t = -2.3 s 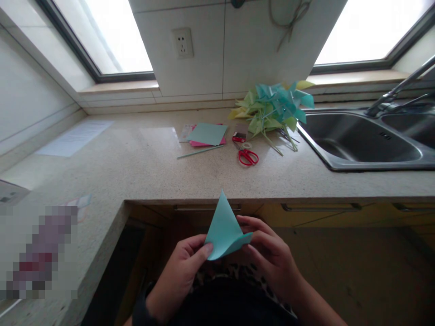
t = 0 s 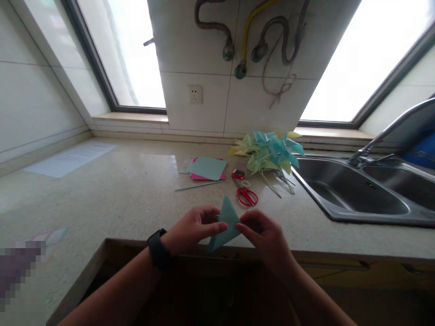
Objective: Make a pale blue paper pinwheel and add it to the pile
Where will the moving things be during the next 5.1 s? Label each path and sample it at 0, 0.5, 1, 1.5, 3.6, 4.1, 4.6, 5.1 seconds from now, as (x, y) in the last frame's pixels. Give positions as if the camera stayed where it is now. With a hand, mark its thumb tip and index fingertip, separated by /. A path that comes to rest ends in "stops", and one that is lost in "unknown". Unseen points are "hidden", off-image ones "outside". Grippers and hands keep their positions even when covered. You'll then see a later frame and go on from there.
folded pale blue paper: (226, 225) (217, 201) (211, 191) (215, 192) stops
left hand: (229, 228)/(232, 223) (220, 189)/(218, 196) (206, 179)/(208, 185) (209, 183)/(209, 190) (208, 183)/(209, 186) (207, 182)/(209, 186) (204, 181)/(207, 184) (204, 180)/(206, 181)
right hand: (236, 226)/(241, 225) (222, 197)/(224, 195) (212, 183)/(213, 186) (218, 188)/(220, 189) unknown

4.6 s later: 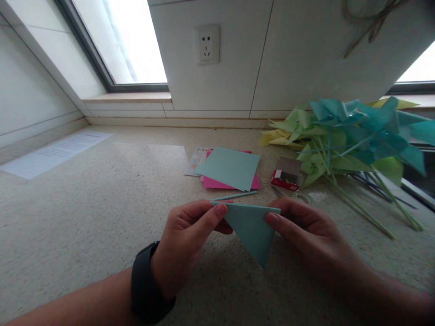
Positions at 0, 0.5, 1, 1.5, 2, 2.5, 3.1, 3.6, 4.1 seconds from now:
folded pale blue paper: (254, 227) (254, 229) (256, 231) (256, 231) (258, 232) (257, 227) (249, 215) (244, 207) (239, 202)
left hand: (226, 206)/(233, 211) (227, 206)/(232, 208) (227, 207)/(234, 211) (225, 207)/(235, 211) (224, 208)/(228, 211) (221, 202)/(224, 203) (222, 198)/(220, 198) (216, 193)/(215, 193) (208, 188)/(210, 188)

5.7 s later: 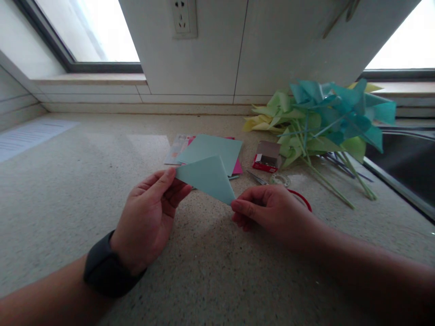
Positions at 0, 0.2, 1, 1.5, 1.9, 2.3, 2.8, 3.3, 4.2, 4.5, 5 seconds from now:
folded pale blue paper: (210, 177) (210, 177) (229, 251) (244, 250) (233, 261) (236, 258) (229, 263) (239, 250) (254, 247) (249, 245) (250, 251)
left hand: (174, 170)/(179, 169) (176, 170)/(178, 170) (220, 251)/(239, 239) (225, 279)/(247, 248) (225, 279)/(246, 246) (228, 283)/(245, 243) (223, 287)/(238, 238) (226, 295)/(240, 239) outside/(250, 260) outside/(251, 269) (228, 269)/(239, 257)
right hand: (228, 203)/(234, 219) (231, 201)/(236, 217) (270, 248)/(286, 263) (279, 241)/(288, 249) (263, 301)/(241, 272) (255, 293)/(241, 253) (200, 318)/(224, 228) (264, 311)/(271, 236) outside/(240, 241) (240, 319)/(240, 242) (251, 315)/(239, 253)

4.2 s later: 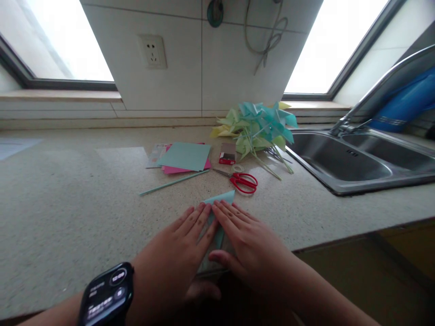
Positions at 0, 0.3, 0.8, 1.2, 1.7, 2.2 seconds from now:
folded pale blue paper: (219, 209) (216, 208) (217, 212) (216, 223) stops
left hand: (218, 297)/(218, 220) (198, 321)/(219, 224) (203, 225)/(210, 219) (207, 234)/(209, 229) (202, 239)/(212, 231) (200, 257)/(206, 234)
right hand: (206, 257)/(211, 209) (211, 249)/(211, 209) (219, 248)/(209, 215) (224, 244)/(214, 230) (213, 238)/(211, 207) (225, 235)/(229, 202)

